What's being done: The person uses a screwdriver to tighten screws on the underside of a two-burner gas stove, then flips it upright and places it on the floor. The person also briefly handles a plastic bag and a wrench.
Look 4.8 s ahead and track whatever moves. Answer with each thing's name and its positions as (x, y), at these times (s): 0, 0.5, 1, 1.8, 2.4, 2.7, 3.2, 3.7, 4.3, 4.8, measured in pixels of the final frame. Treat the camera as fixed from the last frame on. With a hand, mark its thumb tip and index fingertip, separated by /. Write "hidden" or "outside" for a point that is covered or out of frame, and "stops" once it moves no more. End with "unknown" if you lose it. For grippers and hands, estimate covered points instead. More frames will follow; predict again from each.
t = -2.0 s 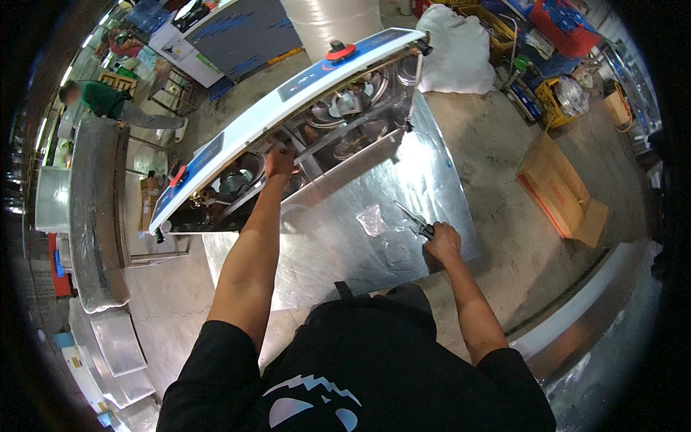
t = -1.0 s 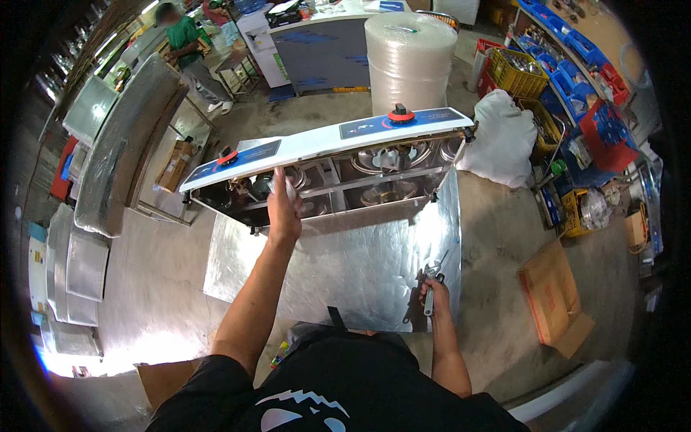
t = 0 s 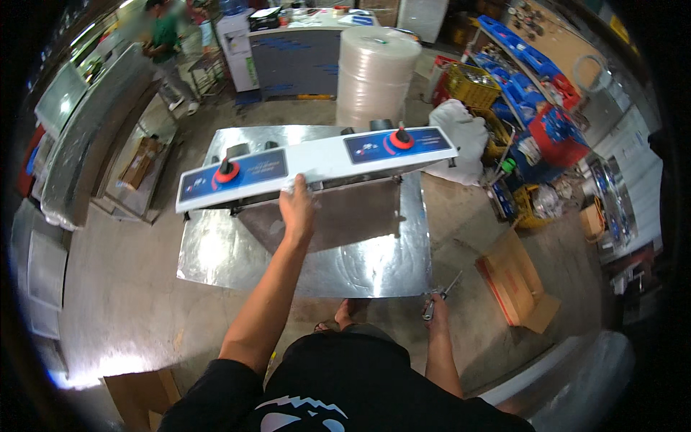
white two-burner gas stove: (318, 167) (327, 209) (324, 234) (314, 225) stops
silver adjustable wrench: (432, 307) (427, 321) (425, 351) (433, 365) (480, 291) (513, 272) (418, 173) (389, 158) stops
black-handled screwdriver: (446, 291) (442, 309) (440, 335) (444, 350) (485, 277) (516, 259) (526, 259) (512, 231) (475, 181) (451, 165)
small clear plastic bag: (289, 189) (312, 270) (308, 311) (387, 321) (454, 322) (491, 293) hidden hidden (383, 237) hidden
left hand: (300, 175)/(305, 178) (310, 249)/(313, 249) (311, 296)/(311, 297) (293, 306)/(285, 312) (473, 309)/(469, 309) (507, 293)/(502, 296) (432, 190)/(427, 189) (456, 223)/(446, 227) (406, 226)/(394, 231) (365, 230)/(364, 234)
right hand: (432, 293)/(431, 296) (429, 310)/(429, 311) (427, 339)/(429, 340) (432, 356)/(436, 355) (476, 286)/(479, 284) (509, 266)/(508, 265) (522, 263)/(523, 264) (513, 238)/(514, 241) (477, 188)/(478, 188) (451, 172)/(453, 173)

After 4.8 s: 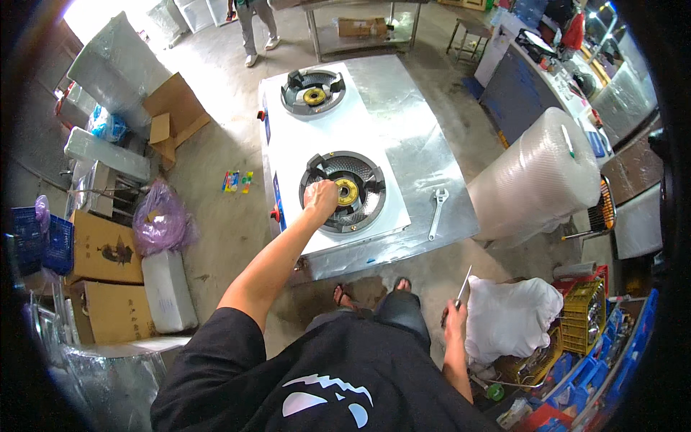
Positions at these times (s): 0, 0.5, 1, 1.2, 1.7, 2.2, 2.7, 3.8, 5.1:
black-handled screwdriver: (460, 297) (450, 195) (432, 173) (414, 161) (244, 277) (250, 270) (236, 246) (160, 225) (148, 234)
small clear plastic bag: hidden hidden hidden (329, 256) (250, 298) (202, 322) (173, 335) hidden hidden
purple plastic bin liner: hidden hidden hidden hidden hidden hidden (81, 326) (107, 321) (90, 323)
left hand: (330, 193)/(329, 197) (326, 208)/(325, 205) (340, 205)/(336, 198) (337, 250)/(329, 256) (279, 368)/(278, 362) (251, 372)/(258, 370) (173, 337)/(174, 335) (101, 338)/(100, 346) (92, 358)/(97, 362)
right hand: (450, 299)/(450, 302) (444, 206)/(443, 205) (425, 177)/(425, 174) (408, 174)/(408, 170) (246, 289)/(244, 285) (258, 282)/(262, 276) (238, 256)/(240, 251) (161, 234)/(165, 231) (150, 240)/(151, 237)

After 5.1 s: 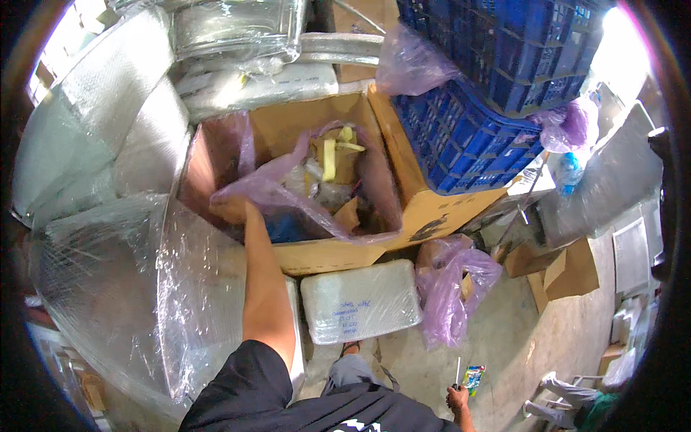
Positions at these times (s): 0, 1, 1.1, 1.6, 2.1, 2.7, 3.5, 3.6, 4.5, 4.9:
black-handled screwdriver: (457, 381) (429, 431) outside outside outside outside outside outside hidden hidden
left hand: (213, 199)/(210, 202) (433, 390)/(437, 384) (433, 399)/(436, 394) outside outside outside outside outside unknown
right hand: (448, 388)/(451, 389) outside outside outside outside outside outside outside unknown

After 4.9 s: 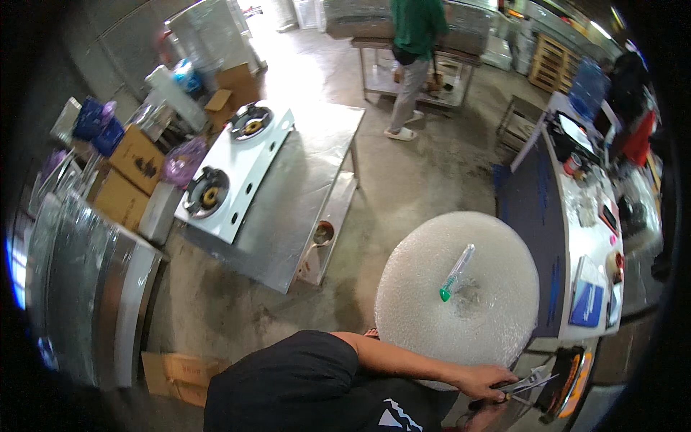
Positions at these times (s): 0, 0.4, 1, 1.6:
silver adjustable wrench: (520, 384) (578, 323) (586, 309) (586, 289)
black-handled screwdriver: (512, 393) (571, 329) (571, 319) (584, 292)
left hand: (498, 397)/(516, 384) (501, 335)/(501, 325) (490, 336)/(490, 328) (502, 333)/(501, 326)
right hand: (493, 391)/(502, 386) (566, 326)/(571, 315) (567, 319)/(571, 311) (579, 296)/(588, 288)

